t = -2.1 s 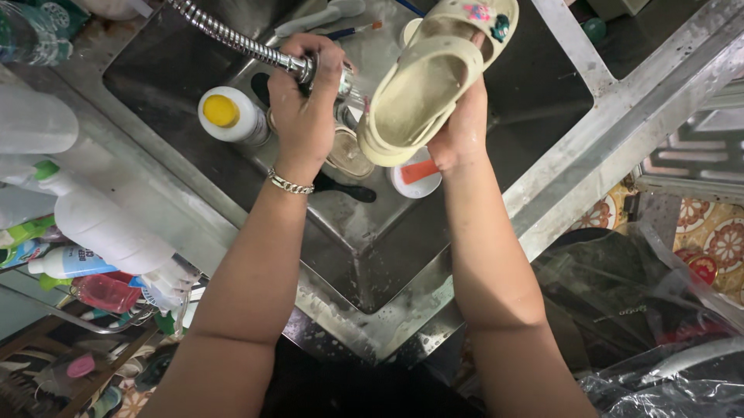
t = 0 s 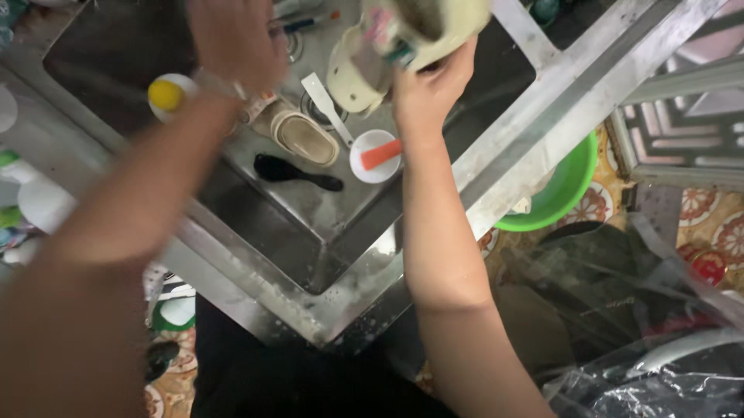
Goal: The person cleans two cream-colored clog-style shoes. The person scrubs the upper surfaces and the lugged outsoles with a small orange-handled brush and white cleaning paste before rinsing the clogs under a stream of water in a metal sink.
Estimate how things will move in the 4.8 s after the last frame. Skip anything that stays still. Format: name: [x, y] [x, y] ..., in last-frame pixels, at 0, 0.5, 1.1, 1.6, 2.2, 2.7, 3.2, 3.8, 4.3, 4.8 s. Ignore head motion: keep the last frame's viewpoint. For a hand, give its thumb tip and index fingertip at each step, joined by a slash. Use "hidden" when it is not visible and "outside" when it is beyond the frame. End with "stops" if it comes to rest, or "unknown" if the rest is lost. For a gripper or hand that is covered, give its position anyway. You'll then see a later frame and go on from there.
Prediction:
cream clog with pink and green charms: [424, 26] [406, 59] [387, 73] [398, 83] [663, 250] [544, 222] hidden hidden hidden hidden
cream clog with red and yellow charms: [293, 130] [287, 137] [240, 87] [234, 86] [284, 81] [317, 77] [262, 80] [243, 82] [106, 81] [106, 81]
left hand: [266, 40]/[260, 11] [291, 145]/[276, 132] [240, 89]/[247, 76] [264, 73]/[264, 78] [233, 56]/[256, 49] [270, 48]/[281, 37] [240, 45]/[237, 27] [181, 92]/[152, 13] [164, 44]/[118, 22] [138, 42]/[108, 32]
right hand: [401, 33]/[437, 9] [428, 39]/[425, 11] [422, 22]/[396, 11] [433, 39]/[415, 29] [718, 285]/[707, 235] [569, 217]/[565, 222] [650, 110]/[675, 108] [265, 147]/[309, 69] [305, 50]/[308, 62] [299, 110]/[314, 70]

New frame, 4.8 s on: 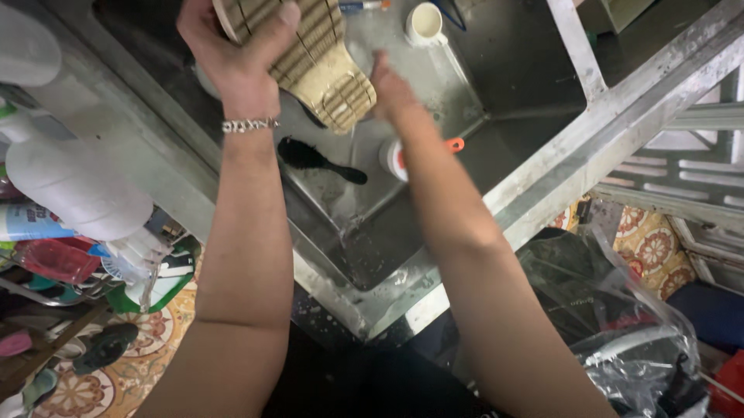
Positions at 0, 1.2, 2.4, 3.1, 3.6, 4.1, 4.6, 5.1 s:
cream clog with red and yellow charms: [305, 56] [405, 389] [463, 359] [431, 360] [474, 366] [481, 376] [476, 390] [468, 362]
small white brush with blue bristles: hidden hidden [503, 278] [466, 296] [508, 271] [509, 282] [465, 296] [456, 306]
left hand: [286, 10]/outside [414, 387]/[400, 340] [480, 363]/[515, 338] [481, 361]/[516, 340] [480, 365]/[518, 352] [481, 379]/[523, 371] [504, 374]/[511, 334] [504, 335]/[513, 311]
right hand: [355, 96]/[375, 56] [426, 145]/[424, 134] [500, 356]/[517, 345] [501, 366]/[515, 350] [511, 352]/[522, 332] [505, 367]/[520, 365] [471, 372]/[499, 356] [475, 372]/[501, 355]

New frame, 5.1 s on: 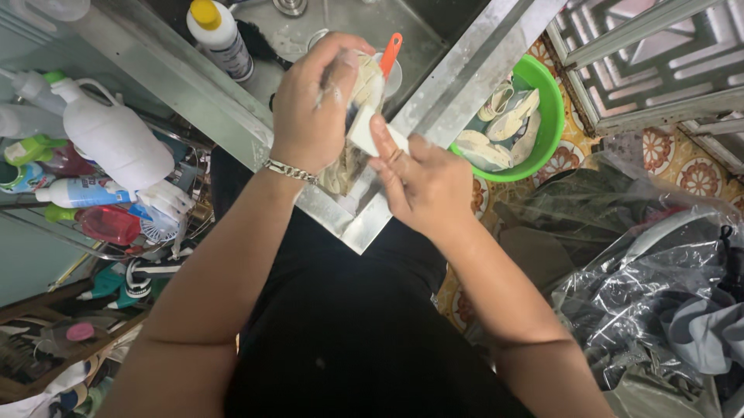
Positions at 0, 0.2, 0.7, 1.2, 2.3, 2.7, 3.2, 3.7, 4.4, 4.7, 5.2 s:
cream clog with red and yellow charms: [351, 114] [355, 122] [356, 124] [358, 112] [364, 107] [370, 115] [369, 113] [375, 112] [373, 118] [335, 125] [227, 107]
small white brush with blue bristles: [374, 132] [399, 102] [406, 94] [370, 133] [370, 138] [466, 95] [489, 94] [406, 160] [453, 155] [410, 113] [337, 109]
left hand: [350, 55]/[365, 53] [356, 59]/[370, 55] [374, 75]/[375, 55] [367, 63]/[374, 44] [360, 71]/[364, 47] [364, 71]/[368, 55] [362, 69]/[363, 48] [371, 73]/[376, 50] [369, 70]/[372, 54] [347, 134]/[324, 73] [240, 111]/[199, 45]
right hand: [382, 153]/[383, 113] [399, 126]/[403, 82] [395, 132]/[398, 96] [368, 172]/[371, 136] [383, 157]/[385, 136] [444, 110]/[438, 116] [486, 72]/[461, 88] [399, 112]/[420, 129] [414, 138]/[431, 150] [398, 140]/[420, 105] [352, 116]/[350, 114]

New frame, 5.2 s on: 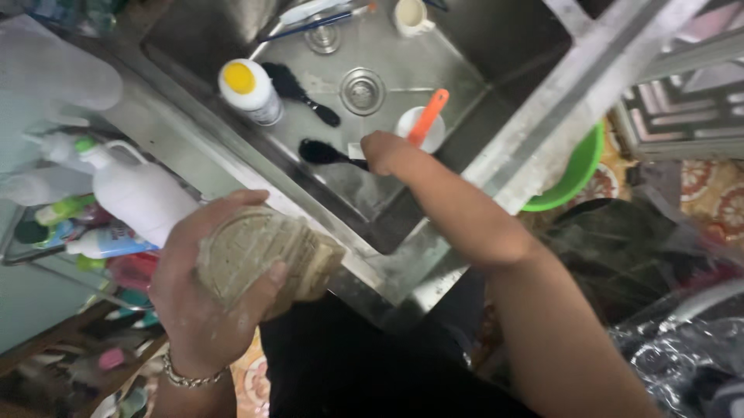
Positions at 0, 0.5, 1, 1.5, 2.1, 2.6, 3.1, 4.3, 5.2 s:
cream clog with red and yellow charms: [267, 261] [282, 272] [260, 216] [310, 250] [346, 303] [354, 302] [342, 300] [322, 258] [313, 253]
small white brush with blue bristles: [360, 151] [365, 77] stops
long pale-blue brush with dark bristles: [314, 10] outside outside [425, 345] [415, 406] [419, 380] [412, 388] [393, 358] [390, 332]
thin blue paintbrush: [320, 23] [320, 23] [278, 42] [343, 107] [343, 107] [343, 107] [343, 107] hidden hidden
left hand: [280, 254]/[236, 198] [269, 290]/[268, 254] [291, 230]/[253, 170] [322, 242]/[291, 205] [370, 306]/[345, 278] [369, 304]/[349, 282] [358, 303]/[336, 273] [337, 263]/[311, 227] [314, 252]/[289, 216]
right hand: [376, 160]/[374, 154] [307, 39]/[296, 2] [309, 54]/[309, 25] [402, 267]/[384, 207] [388, 306]/[384, 236] [394, 293]/[390, 227] [378, 313]/[375, 243] [363, 308]/[360, 236] [357, 274]/[354, 209]

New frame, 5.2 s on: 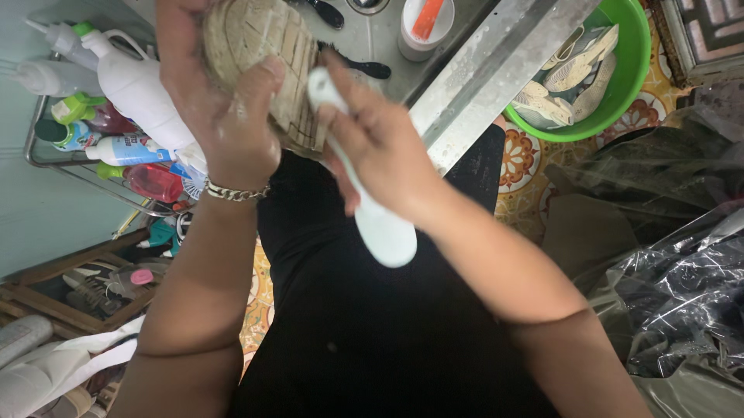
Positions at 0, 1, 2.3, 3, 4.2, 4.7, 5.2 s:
cream clog with red and yellow charms: [267, 67] [258, 60] [274, 87] [277, 71] hidden hidden [260, 99]
long pale-blue brush with dark bristles: [360, 172] [346, 214] [341, 155] [322, 209] [339, 132] [268, 131] [381, 159]
left hand: [268, 64]/[233, 12] [256, 64]/[209, 13] [248, 38]/[241, 39] [244, 44]/[246, 29] unknown
right hand: [325, 110]/[324, 45] [308, 170]/[299, 95] [313, 91]/[312, 37] [294, 152]/[292, 83] [339, 141]/[352, 101] [287, 145]/[271, 100] [370, 129]/[363, 87]

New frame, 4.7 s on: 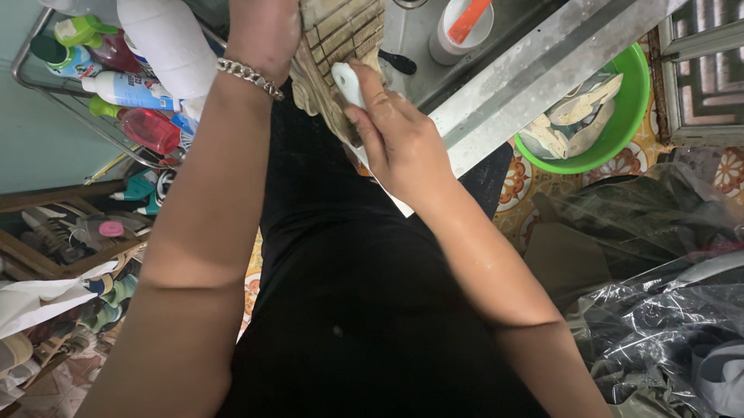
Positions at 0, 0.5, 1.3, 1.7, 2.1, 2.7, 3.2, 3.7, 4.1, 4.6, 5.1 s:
cream clog with red and yellow charms: hidden [318, 64] [282, 128] [269, 129] [279, 58] [304, 2] outside outside outside outside [443, 37]
small white brush with blue bristles: outside outside outside outside outside outside outside outside outside [466, 26] [536, 11]
long pale-blue brush with dark bristles: [351, 91] [432, 149] [414, 172] [461, 145] outside [412, 64] [412, 64] [412, 64] [412, 64] hidden hidden
small orange-handled brush: [470, 19] [470, 19] [470, 19] [470, 19] [470, 19] [470, 19] outside outside outside outside hidden
right hand: [350, 113]/[355, 61] [425, 119]/[425, 78] [388, 144]/[393, 93] [452, 118]/[446, 72] outside [452, 20]/outside [466, 20]/[461, 21] outside outside [484, 32]/[488, 27] [533, 61]/[553, 10]

